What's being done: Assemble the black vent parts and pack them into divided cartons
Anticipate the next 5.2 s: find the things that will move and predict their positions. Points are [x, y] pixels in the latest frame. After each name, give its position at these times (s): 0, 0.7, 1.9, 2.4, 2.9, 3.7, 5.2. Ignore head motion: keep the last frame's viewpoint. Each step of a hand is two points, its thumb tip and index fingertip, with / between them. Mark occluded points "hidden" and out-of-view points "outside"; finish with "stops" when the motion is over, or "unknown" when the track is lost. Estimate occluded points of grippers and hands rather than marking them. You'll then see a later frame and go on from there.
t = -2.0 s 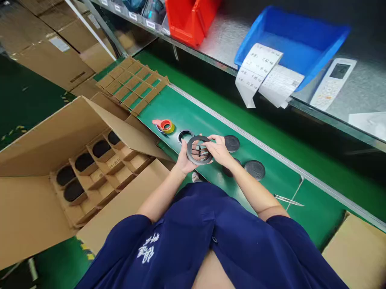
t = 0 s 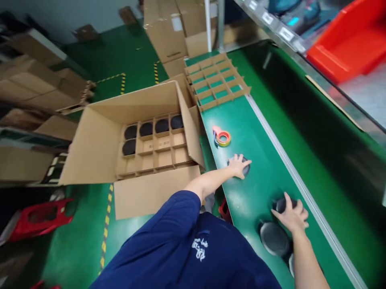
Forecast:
black round louvered vent: [243, 166] [139, 145] hidden [143, 146] stops
black round louvered vent: [285, 209] [157, 158] [161, 141] stops
black round louvered vent: [274, 238] [274, 238] [274, 238] [272, 224] [222, 209] [118, 172] [130, 165]
black round louvered vent: [294, 265] [294, 265] [294, 265] [293, 242] [248, 234] [179, 139] [178, 138]
left hand: [243, 181]/[251, 163] [148, 152]/[141, 138] unknown
right hand: [272, 204]/[286, 193] [157, 170]/[155, 148] [274, 230]/[282, 227] [274, 243]/[298, 233] [241, 237]/[256, 219] [175, 141]/[180, 133] [206, 229]/[211, 217]

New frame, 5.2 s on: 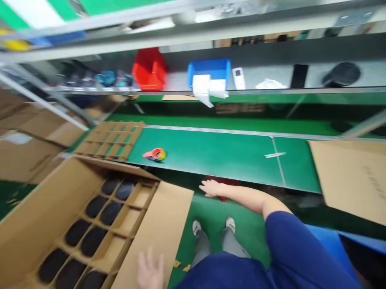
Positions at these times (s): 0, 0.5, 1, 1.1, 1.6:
right hand: [205, 197]/[200, 190] [181, 232]/[181, 224] outside outside outside

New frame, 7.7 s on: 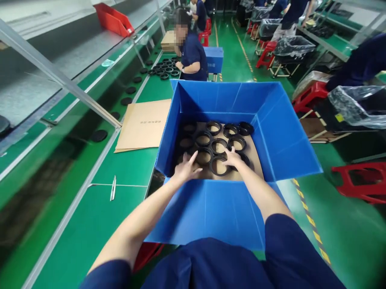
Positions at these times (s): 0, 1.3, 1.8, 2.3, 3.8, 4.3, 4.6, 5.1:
bunch of black rings: [196, 148] outside outside hidden hidden outside stops
bunch of black rings: [229, 153] [80, 189] outside outside outside outside outside outside
bunch of black rings: [230, 129] [230, 129] [230, 129] [230, 129] [197, 134] [167, 164] [140, 192] [91, 242]
left hand: [200, 170]/[195, 154] outside/[21, 288] outside outside/[45, 268] [182, 218]/[189, 193] [151, 223]/[148, 212] [81, 263]/[71, 259] outside
right hand: [223, 165]/[223, 149] [82, 217]/[64, 213] outside [28, 225]/[36, 217] [190, 140]/[193, 127] unknown

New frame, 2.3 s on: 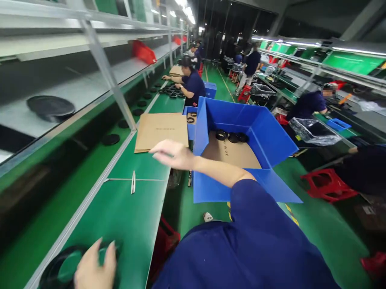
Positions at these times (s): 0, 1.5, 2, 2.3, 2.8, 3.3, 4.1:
bunch of black rings: [75, 267] [75, 267] [75, 267] [75, 267] outside outside [76, 267]
bunch of black rings: [231, 136] [208, 138] [187, 159] [165, 182] [117, 230] [120, 218] [118, 214]
left hand: [117, 246]/[106, 229] [203, 204]/[208, 182] [185, 201]/[181, 193] [107, 252]/[92, 251] outside [116, 260]/[106, 253] [203, 201]/[202, 191]
right hand: [154, 157]/[150, 156] [205, 141]/[206, 132] unknown

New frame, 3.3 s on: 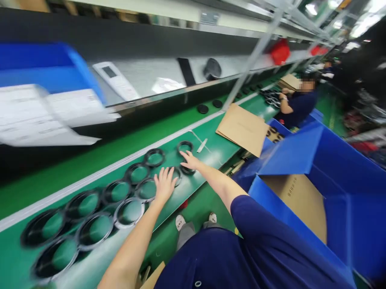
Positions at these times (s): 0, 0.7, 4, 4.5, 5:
brown cardboard sheet: [297, 201] [294, 188] [235, 131] [241, 128] [241, 128]
black round louvered vent cover: hidden [202, 105] [202, 105] [202, 105] [192, 110]
left hand: [174, 178]/[172, 169] [248, 205]/[252, 197] unknown
right hand: [180, 165]/[179, 153] [264, 170]/[262, 169] [243, 146]/[245, 146] [226, 122]/[225, 120] [189, 112]/[190, 113]

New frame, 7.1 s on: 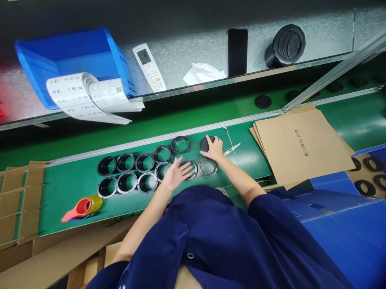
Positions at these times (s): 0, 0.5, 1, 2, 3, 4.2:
black round louvered vent cover: [262, 101] [262, 101] [258, 104] [180, 160] [191, 179] [204, 162]
right hand: [200, 154]/[206, 136] [202, 138]/[204, 129] [260, 97]/[256, 100] [180, 153]/[177, 154] [189, 198]/[186, 168] [263, 103]/[261, 103]

